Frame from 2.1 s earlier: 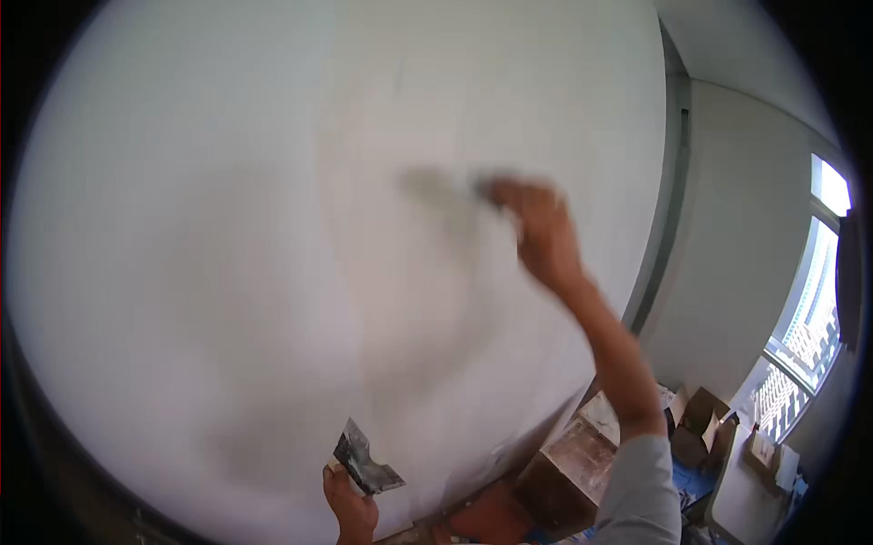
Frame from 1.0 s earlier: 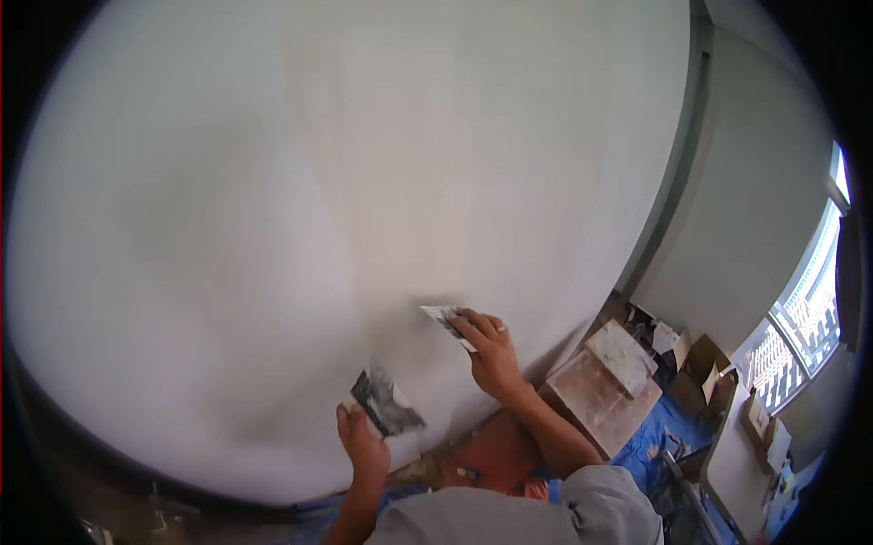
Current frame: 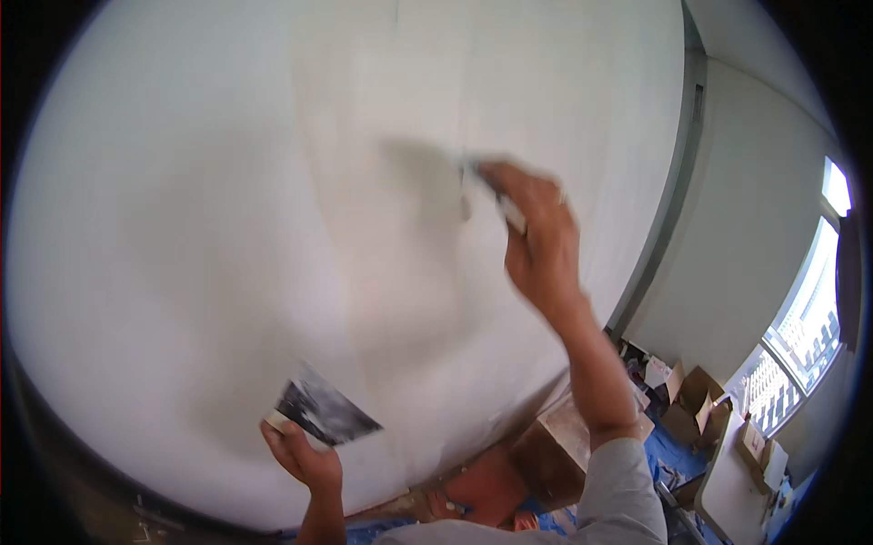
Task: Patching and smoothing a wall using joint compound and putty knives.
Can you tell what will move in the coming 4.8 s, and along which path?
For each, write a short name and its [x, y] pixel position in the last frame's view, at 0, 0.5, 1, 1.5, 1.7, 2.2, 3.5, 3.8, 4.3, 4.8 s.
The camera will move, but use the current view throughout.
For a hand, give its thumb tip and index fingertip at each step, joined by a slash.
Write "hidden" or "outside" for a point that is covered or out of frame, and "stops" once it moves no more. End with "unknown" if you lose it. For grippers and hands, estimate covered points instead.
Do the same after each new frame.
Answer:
wide putty knife with dark blade and pale handle: [322, 410] [332, 423] [345, 429] [341, 410] [342, 432] [368, 472] hidden [336, 484] stops
wide putty knife with smeared steel blade: [488, 184] [420, 120] [535, 127] [367, 430] [412, 430] [336, 437] hidden [305, 452] stops
left hand: [300, 419]/[287, 414] [303, 432]/[307, 428] [315, 434]/[317, 431] [324, 427]/[330, 420] [321, 435]/[325, 426] [338, 466]/[343, 449] unknown
right hand: [522, 222]/[490, 175] [455, 153]/[427, 119] [535, 159]/[517, 117] [404, 453]/[372, 431] [430, 445]/[408, 427] [368, 447]/[353, 444] [428, 227]/[418, 204] [425, 225]/[408, 202] [421, 232]/[410, 205] [445, 226]/[449, 206]

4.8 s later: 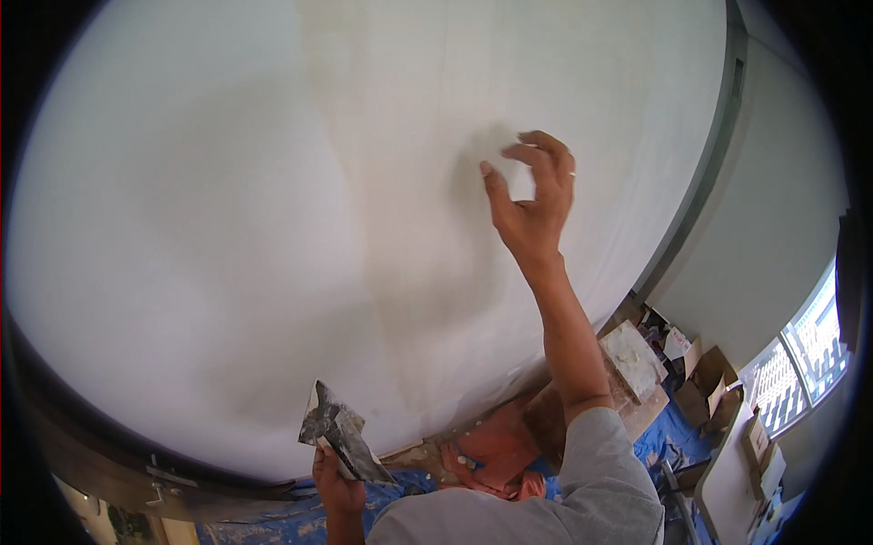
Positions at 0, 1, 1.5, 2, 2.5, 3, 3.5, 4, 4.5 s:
wide putty knife with dark blade and pale handle: [351, 447] [359, 449] [359, 450] [355, 452] [355, 450] [421, 444] [443, 449] [354, 365] [333, 388]
wide putty knife with smeared steel blade: [321, 414] [326, 412] [326, 414] [324, 418] [324, 418] [402, 397] [482, 330] [409, 364] outside
left hand: [328, 448]/[328, 430] [332, 447]/[334, 429] [329, 448]/[332, 429] [331, 450]/[332, 432] [330, 451]/[330, 432] [393, 431]/[404, 416] [414, 436]/[424, 424] [313, 365]/[319, 352] [289, 399]/[292, 384]
right hand: [489, 169]/[496, 146] [460, 176]/[453, 155] [458, 181]/[448, 155] [463, 180]/[456, 156] [532, 233]/[541, 235] [478, 419]/[459, 404] [504, 329]/[491, 328] [454, 376]/[416, 377] outside

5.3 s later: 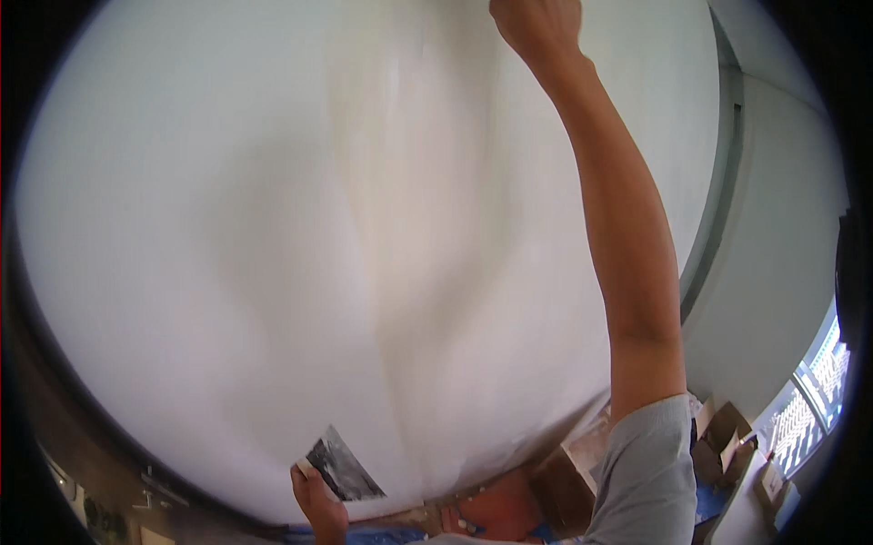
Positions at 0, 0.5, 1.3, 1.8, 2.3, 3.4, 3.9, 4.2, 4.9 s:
wide putty knife with dark blade and pale handle: [340, 469] [339, 469] [333, 469] [384, 472] [393, 470] [401, 469] [466, 479] [508, 473] [576, 447]
wide putty knife with smeared steel blade: hidden hidden [414, 437] [433, 486] hidden [456, 501] [587, 501] [635, 450] [629, 439]
left hand: [308, 468]/[312, 463] [311, 466]/[314, 459] [310, 464]/[314, 460] [363, 467]/[370, 465] [369, 463]/[375, 458] [379, 461]/[386, 461] [453, 471]/[453, 468] [499, 461]/[495, 456] [569, 436]/[565, 436]
right hand: outside outside [423, 453]/[405, 440] [438, 502]/[425, 479] outside [461, 521]/[461, 501] [590, 507]/[590, 501] [635, 459]/[633, 449] [637, 445]/[630, 441]

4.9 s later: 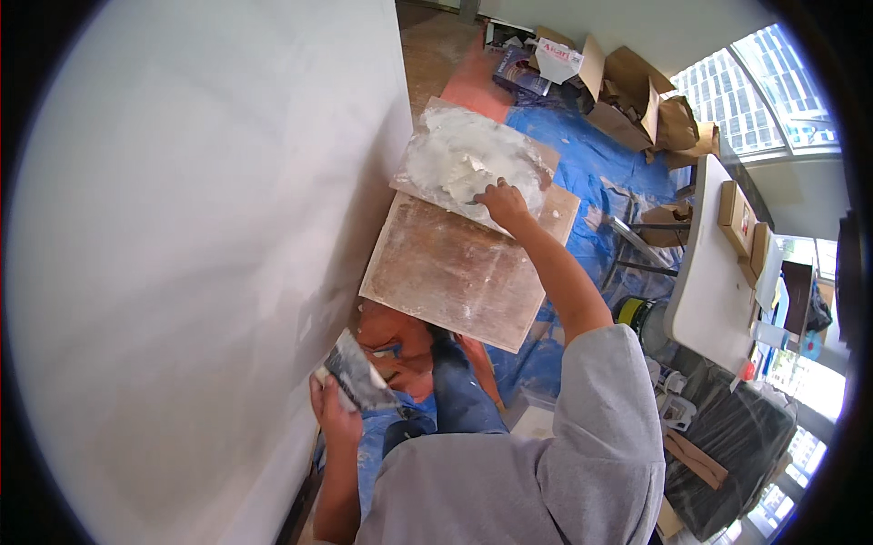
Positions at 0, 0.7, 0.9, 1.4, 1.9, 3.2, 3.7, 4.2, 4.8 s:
wide putty knife with dark blade and pale handle: [355, 373] [470, 215] [452, 223] [425, 236] [418, 236] [401, 314] [332, 469] [327, 511] [329, 453]
wide putty knife with smeared steel blade: [476, 195] [506, 211] [476, 220] [489, 226] [478, 195] [440, 244] [346, 429] [376, 466] [356, 405]
left hand: [328, 378]/[330, 363] [449, 215]/[453, 210] [432, 223]/[439, 217] [405, 235]/[408, 228] [399, 234]/[398, 228] [382, 297]/[396, 288] [314, 466]/[319, 448] [309, 509]/[310, 496] [313, 451]/[315, 441]
right hand: [495, 201]/[479, 197] [518, 216]/[511, 193] [508, 240]/[485, 217] [498, 228]/[500, 225] [484, 198]/[489, 198] [453, 241]/[442, 232] [353, 429]/[346, 416] [389, 467]/[372, 457] [363, 405]/[359, 401]

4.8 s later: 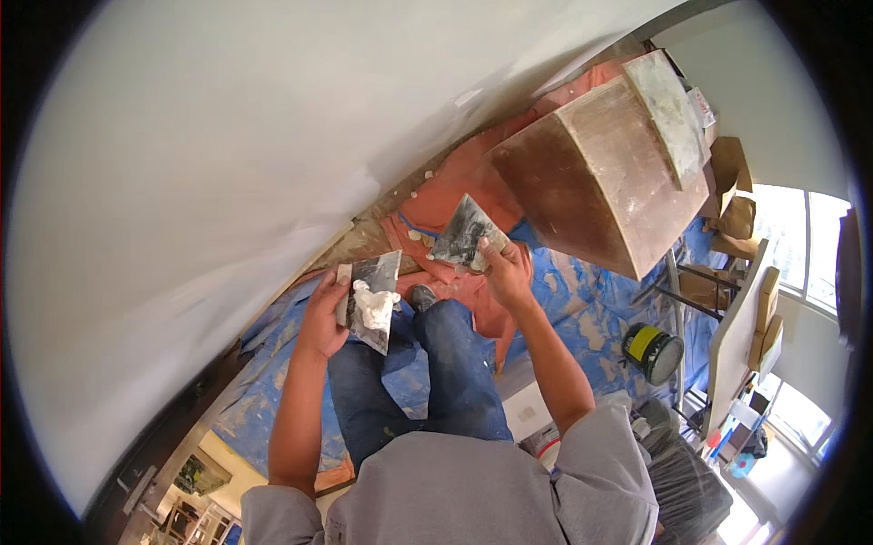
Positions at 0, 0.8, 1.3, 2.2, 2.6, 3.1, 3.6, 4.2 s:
wide putty knife with dark blade and pale handle: [370, 298] [370, 249] [343, 284] [324, 302] [316, 303] [307, 319] [310, 300] [305, 322]
wide putty knife with smeared steel blade: [468, 236] [453, 172] [479, 118] [485, 100] [486, 103] [400, 169] [388, 205] [382, 186]
left hand: [343, 281]/[353, 266] [354, 243]/[360, 232] [326, 279]/[331, 266] [307, 301]/[311, 285] [302, 303]/[305, 287] [295, 315]/[295, 299] [282, 316]/[288, 308] [286, 320]/[290, 310]
right hand: [486, 239]/[474, 234] [450, 184]/[456, 169] [457, 128]/[475, 116] [468, 113]/[486, 98] [473, 114]/[489, 104] [401, 173]/[409, 165] [348, 220]/[354, 216] [374, 190]/[377, 185]

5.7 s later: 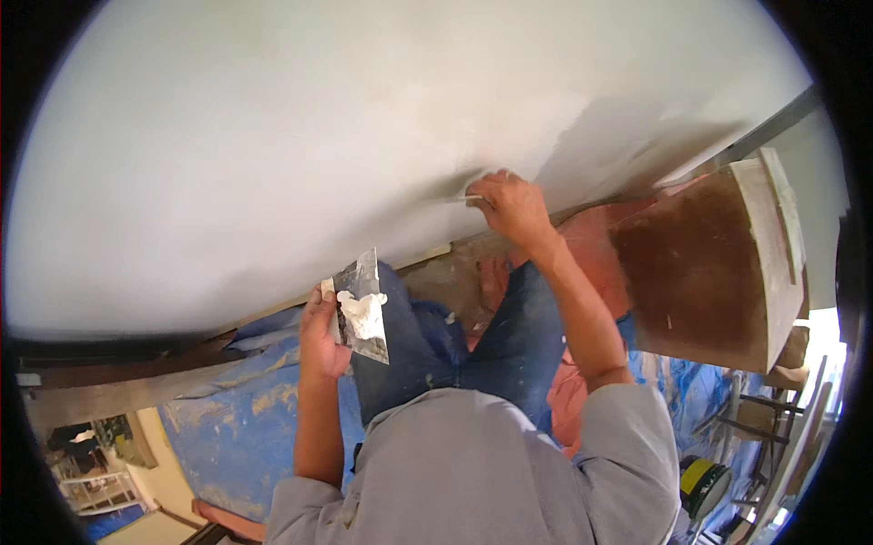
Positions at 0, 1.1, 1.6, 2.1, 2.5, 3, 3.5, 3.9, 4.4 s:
wide putty knife with dark blade and pale handle: [359, 305] [607, 282] [615, 280] [624, 306] [638, 307] [651, 285] [645, 289] [629, 297] [606, 287]
wide putty knife with smeared steel blade: [472, 198] [681, 274] [660, 284] [692, 289] [696, 304] [702, 319] [683, 302] [686, 281] [636, 300]
left hand: [332, 295]/[339, 272] [604, 256]/[616, 260] [611, 262]/[623, 263] [626, 275]/[634, 279] [643, 273]/[648, 280] [652, 254]/[655, 258] [645, 256]/[647, 259] [626, 268]/[626, 269] [604, 258]/[609, 260]
right hand: [478, 201]/[478, 191] [690, 276]/[684, 264] [667, 287]/[665, 278] [700, 303]/[698, 288] [698, 319]/[697, 305] [705, 351]/[713, 325] [682, 332]/[686, 305] [692, 307]/[697, 290] [647, 303]/[652, 297]

